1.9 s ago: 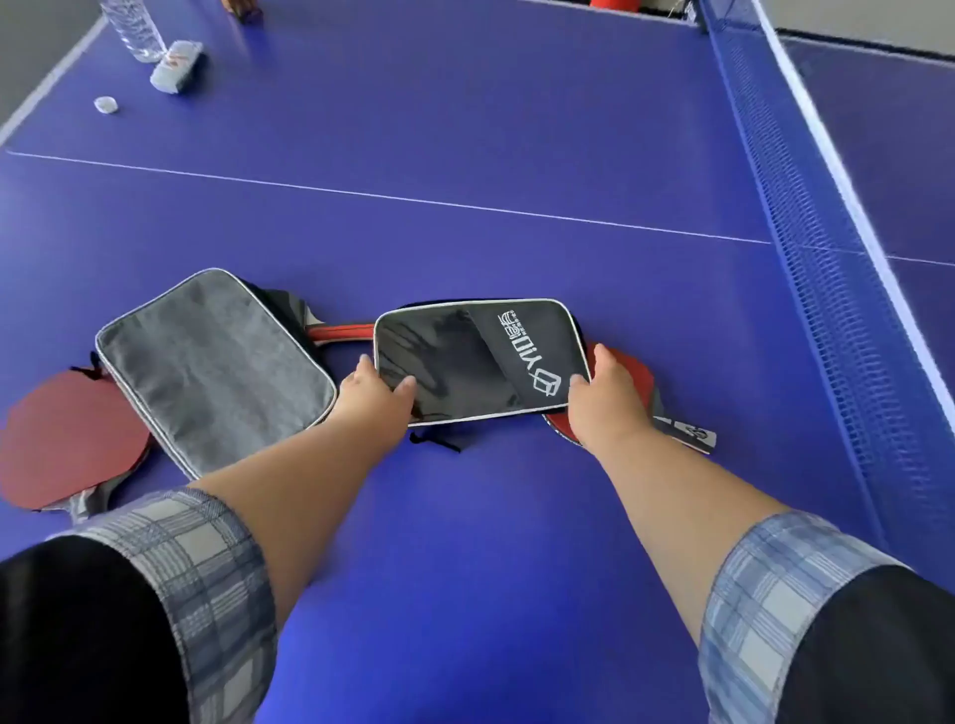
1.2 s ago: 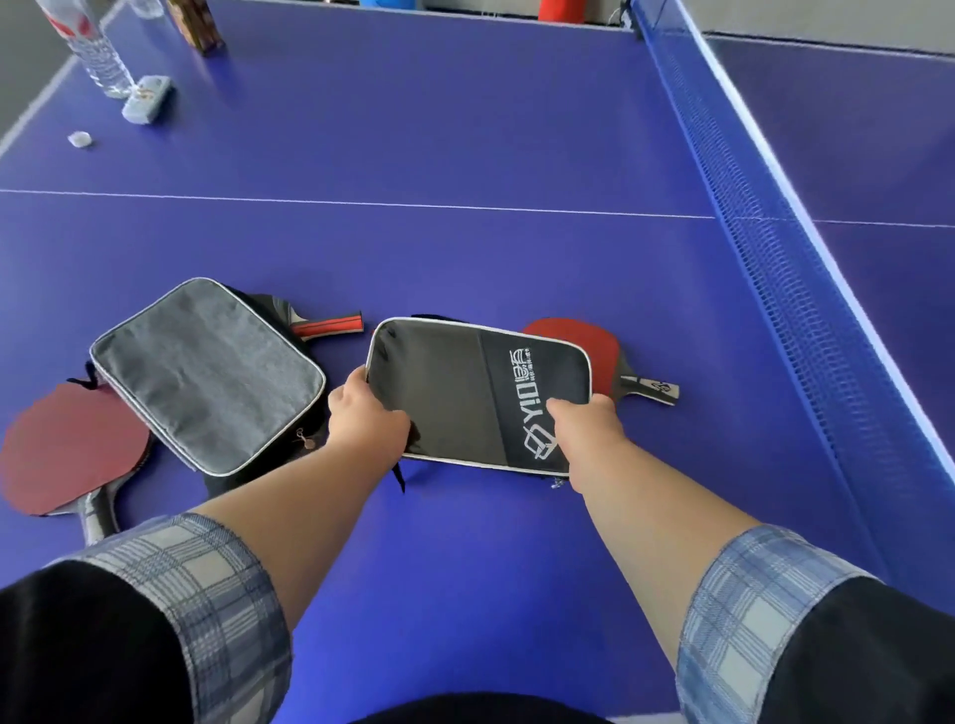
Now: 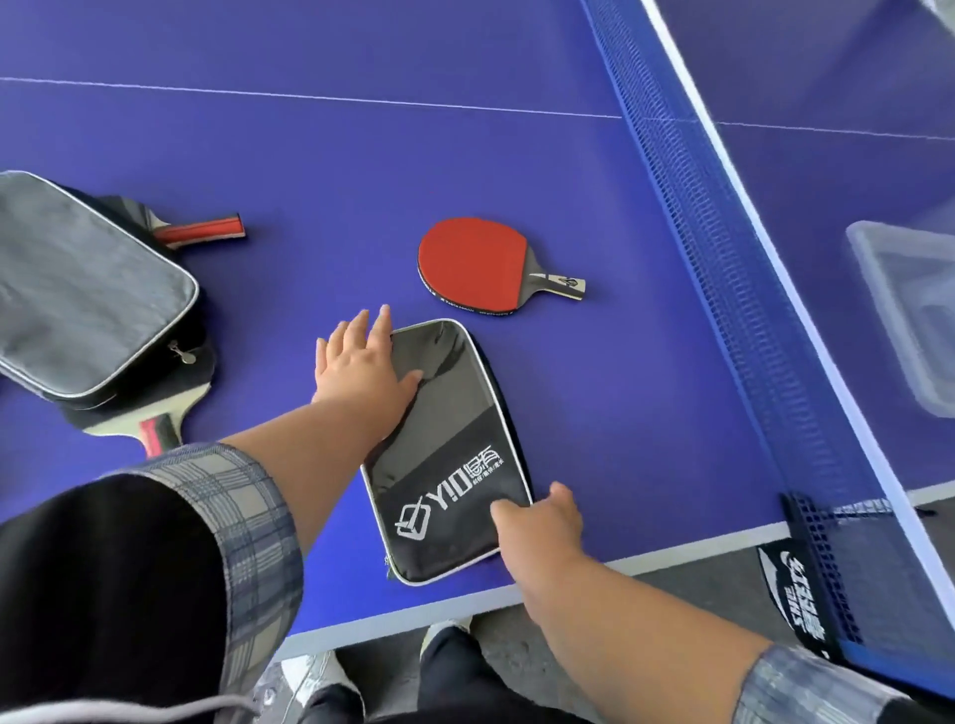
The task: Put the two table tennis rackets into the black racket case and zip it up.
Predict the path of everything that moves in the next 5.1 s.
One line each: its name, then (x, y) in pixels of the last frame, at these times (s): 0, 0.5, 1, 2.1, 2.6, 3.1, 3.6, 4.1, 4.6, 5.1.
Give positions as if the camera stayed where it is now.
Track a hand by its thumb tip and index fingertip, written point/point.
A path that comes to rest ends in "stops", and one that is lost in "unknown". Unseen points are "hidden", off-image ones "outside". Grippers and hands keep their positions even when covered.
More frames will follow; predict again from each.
black racket case with clear window: (443, 451) (433, 445) (383, 448) (383, 467) stops
black racket with lined rubber and red-black handle: (146, 391) (146, 391) (146, 391) (162, 393) (182, 408) (384, 410) (444, 408) (434, 408) (448, 455) (448, 455)
left hand: (415, 366)/(376, 305) (376, 407)/(345, 368) (253, 397)/(264, 393) (110, 428)/(137, 437) (122, 405)/(129, 411) (321, 428)/(331, 416) (406, 432)/(404, 404) (415, 431)/(355, 397) (442, 341)/(405, 308) (462, 292)/(418, 276)
right hand: (504, 507)/(553, 484) (467, 411)/(471, 415) (248, 462)/(202, 452) (150, 462)/(200, 423) (147, 508)/(175, 507) (385, 510)/(423, 464) (474, 496)/(495, 478) (482, 508)/(488, 469) (541, 337)/(544, 315) (560, 310)/(558, 278)

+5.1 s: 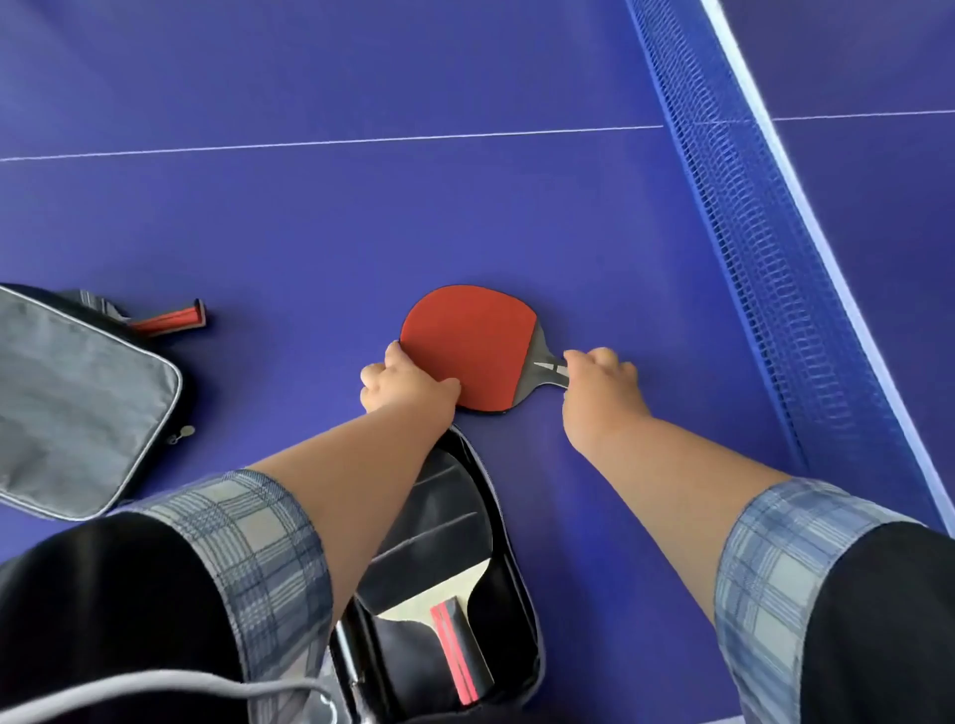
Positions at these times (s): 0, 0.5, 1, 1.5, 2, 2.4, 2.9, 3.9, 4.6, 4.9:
black racket case with clear window: (410, 597) (410, 597) (410, 597) (410, 597) (410, 597) (346, 613) (306, 614) (409, 572) (470, 490) (470, 500)
bright red racket with gray handle: (480, 349) (464, 346) (414, 500) (419, 519) (428, 517) (436, 509) (436, 509) (417, 508) (449, 441) (453, 450)
left hand: (451, 382)/(403, 359) (412, 346)/(370, 336) (349, 514)/(317, 490) (358, 539)/(319, 511) (333, 572)/(303, 521) (172, 679)/(123, 636) (126, 637)/(136, 575) (436, 639)/(465, 602) (497, 541)/(520, 495) (493, 547)/(509, 487)
right hand: (573, 397)/(574, 354) (534, 432)/(544, 405) (484, 616)/(498, 574) (483, 659)/(494, 603) (474, 664)/(501, 613) outside/(299, 624) outside/(231, 635) (504, 682)/(505, 673) (608, 551)/(600, 537) (530, 625)/(536, 615)

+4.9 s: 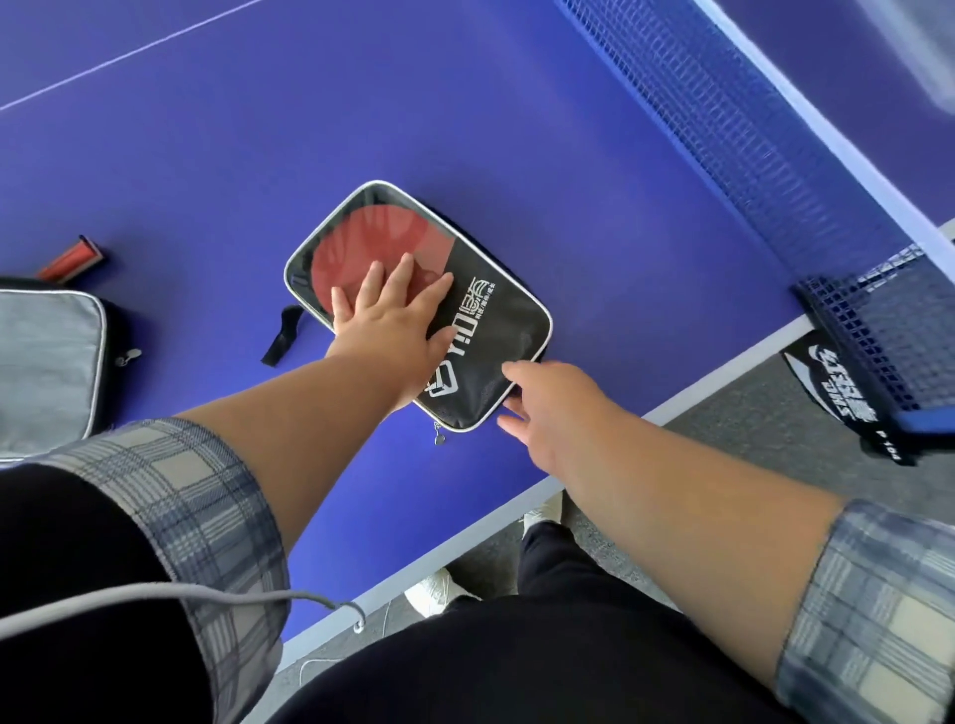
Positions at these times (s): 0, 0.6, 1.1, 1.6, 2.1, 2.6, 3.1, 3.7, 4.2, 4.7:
black racket case with clear window: (419, 306) (415, 263) (415, 261) (413, 256) (413, 259) (421, 267) (426, 271) (424, 272) (491, 261) (495, 264)
bright red racket with gray handle: (384, 266) (366, 244) (366, 241) (366, 241) (366, 241) (369, 232) (367, 238) (358, 237) (432, 276) (434, 281)
left hand: (449, 323)/(444, 272) (448, 265)/(446, 221) (449, 256)/(445, 211) (449, 250)/(440, 206) (450, 253)/(437, 204) (450, 252)/(436, 201) (451, 249)/(434, 203) (418, 223)/(402, 187) (394, 280)/(352, 284) (352, 227)/(386, 205)
right hand: (505, 369)/(512, 369) (522, 278)/(529, 273) (475, 359)/(496, 362) (513, 348)/(511, 363) (570, 285)/(573, 298) (526, 182)/(520, 189) (431, 166)/(438, 169) (388, 152)/(379, 140) (405, 253)/(409, 204) (396, 256)/(404, 202)

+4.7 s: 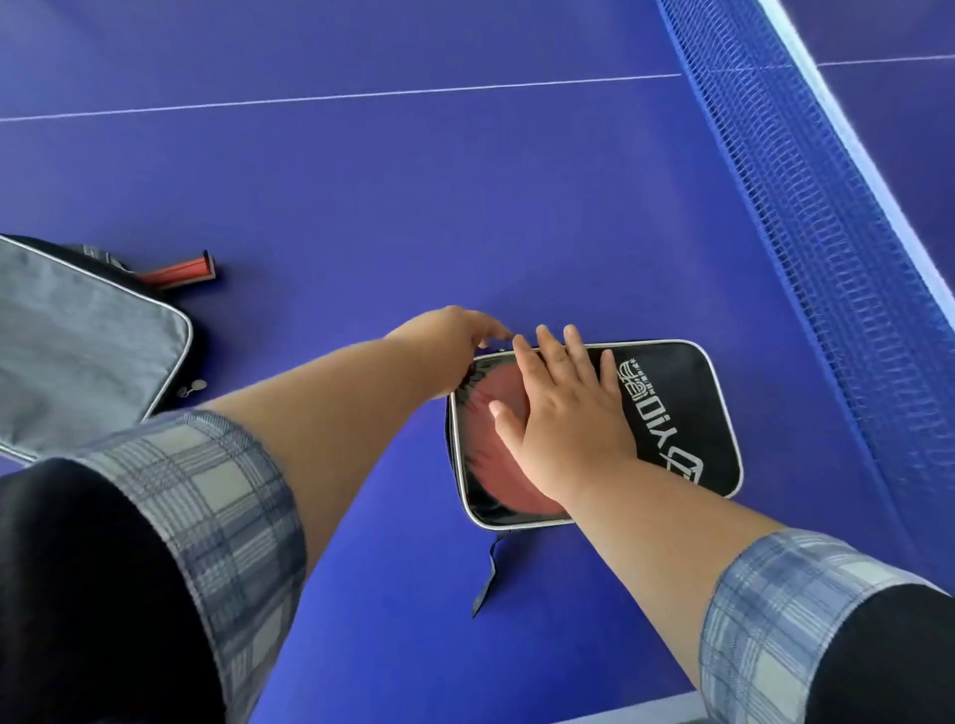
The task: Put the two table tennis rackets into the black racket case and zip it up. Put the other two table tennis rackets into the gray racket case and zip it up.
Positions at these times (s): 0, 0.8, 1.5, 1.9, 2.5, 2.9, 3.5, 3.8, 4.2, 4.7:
black racket case with clear window: (594, 434) (599, 411) (596, 396) (591, 398) (560, 403) (590, 426) (665, 426) (689, 430) (706, 389) (706, 389)
bright red racket with gray handle: (522, 436) (522, 436) (522, 436) (522, 436) (534, 428) (577, 412) (684, 382) (700, 386) (700, 369) (700, 369)
left hand: (462, 340)/(502, 328) (432, 388)/(422, 401) (482, 546)/(481, 545) (508, 541)/(500, 555) (470, 484)/(438, 459) (501, 441)/(522, 440) (652, 365)/(663, 319) (638, 471)/(684, 410) (369, 524)/(363, 446) outside
right hand: (497, 395)/(524, 336) (482, 403)/(498, 344) (486, 403)/(500, 345) (487, 405)/(500, 348) (686, 425)/(703, 378) (740, 499)/(752, 476) (739, 561)/(779, 537) (765, 519)/(797, 497) (517, 479)/(529, 436) (220, 462)/(257, 411)

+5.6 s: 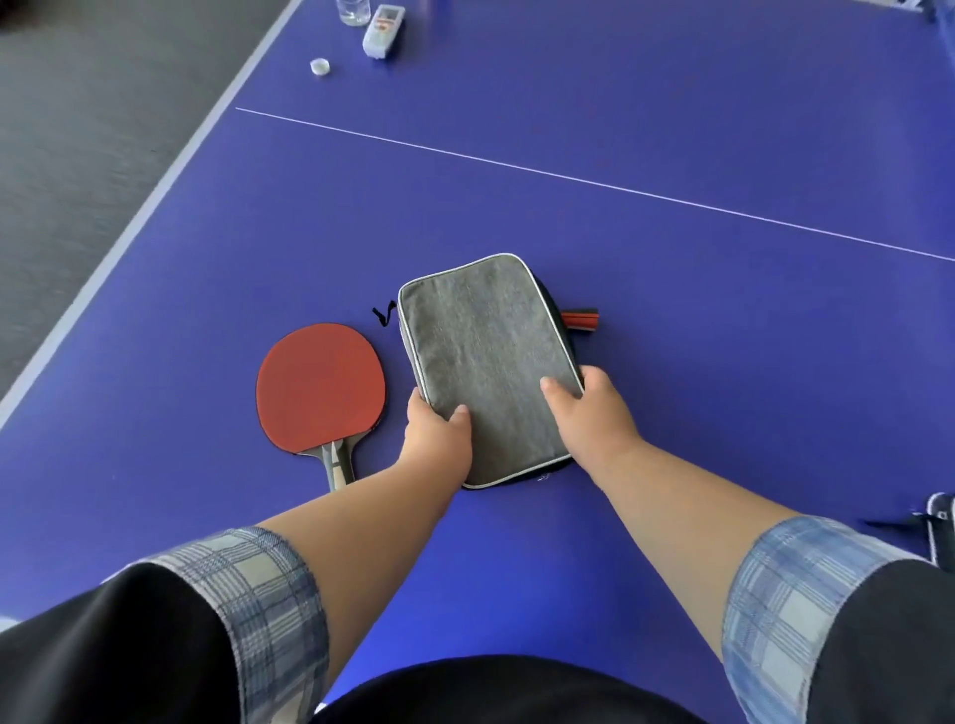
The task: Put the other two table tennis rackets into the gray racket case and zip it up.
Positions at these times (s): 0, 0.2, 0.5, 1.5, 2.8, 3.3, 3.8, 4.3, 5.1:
gray racket case: (489, 369) (560, 417) (724, 543) (831, 662) (761, 597) (800, 591) (771, 563) (758, 555) (776, 601)
left hand: (457, 405)/(436, 385) (499, 438)/(479, 407) (633, 539)/(602, 511) (734, 643)/(678, 586) (805, 646)/(755, 588) (688, 665)/(655, 662) (633, 603)/(616, 613) (604, 518)/(612, 518) (739, 627)/(693, 579)
right hand: (546, 376)/(562, 376) (607, 421)/(625, 438) (757, 550)/(777, 516) (897, 651)/(896, 643) (784, 715)/outside (759, 655)/(817, 573) (688, 672)/(696, 587) (691, 675)/(693, 589) (936, 622)/(885, 603)

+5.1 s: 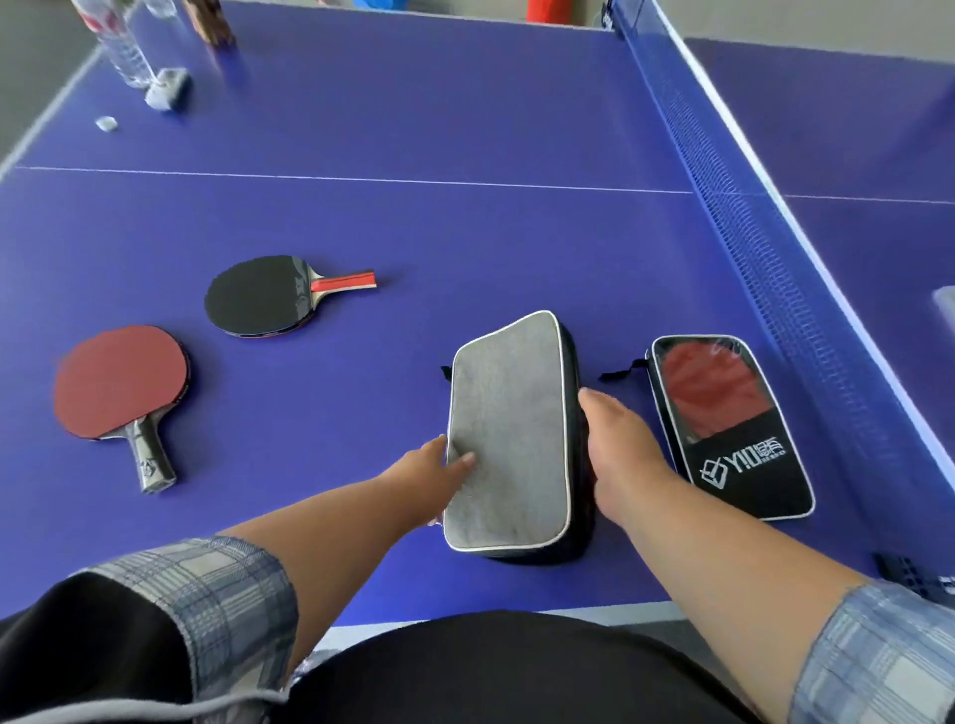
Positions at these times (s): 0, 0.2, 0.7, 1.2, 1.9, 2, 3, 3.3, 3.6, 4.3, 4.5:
gray racket case: (512, 434) (500, 447) (463, 446) (441, 440) stops
dull red racket with gray handle: (122, 388) (122, 388) (122, 388) (122, 388) (137, 369) (178, 366) (513, 415) (513, 416) (518, 417) (474, 434) (474, 434)
left hand: (473, 453)/(457, 441) (467, 393)/(444, 384) (311, 498)/(311, 431) (120, 402)/(120, 385) (62, 380)/(72, 413) (101, 366)/(106, 409) (466, 439)/(470, 428) (467, 437)/(454, 412) (473, 436)/(468, 421) (235, 309)/(198, 327) (245, 304)/(211, 314)
right hand: (573, 394)/(553, 398) (494, 394)/(463, 375) (405, 504)/(398, 444) (202, 438)/(223, 406) (178, 359)/(206, 328) (223, 358)/(243, 325) (522, 470)/(567, 403) (527, 485)/(549, 415) (531, 467)/(551, 416) (358, 276)/(374, 251) (346, 282)/(370, 260)

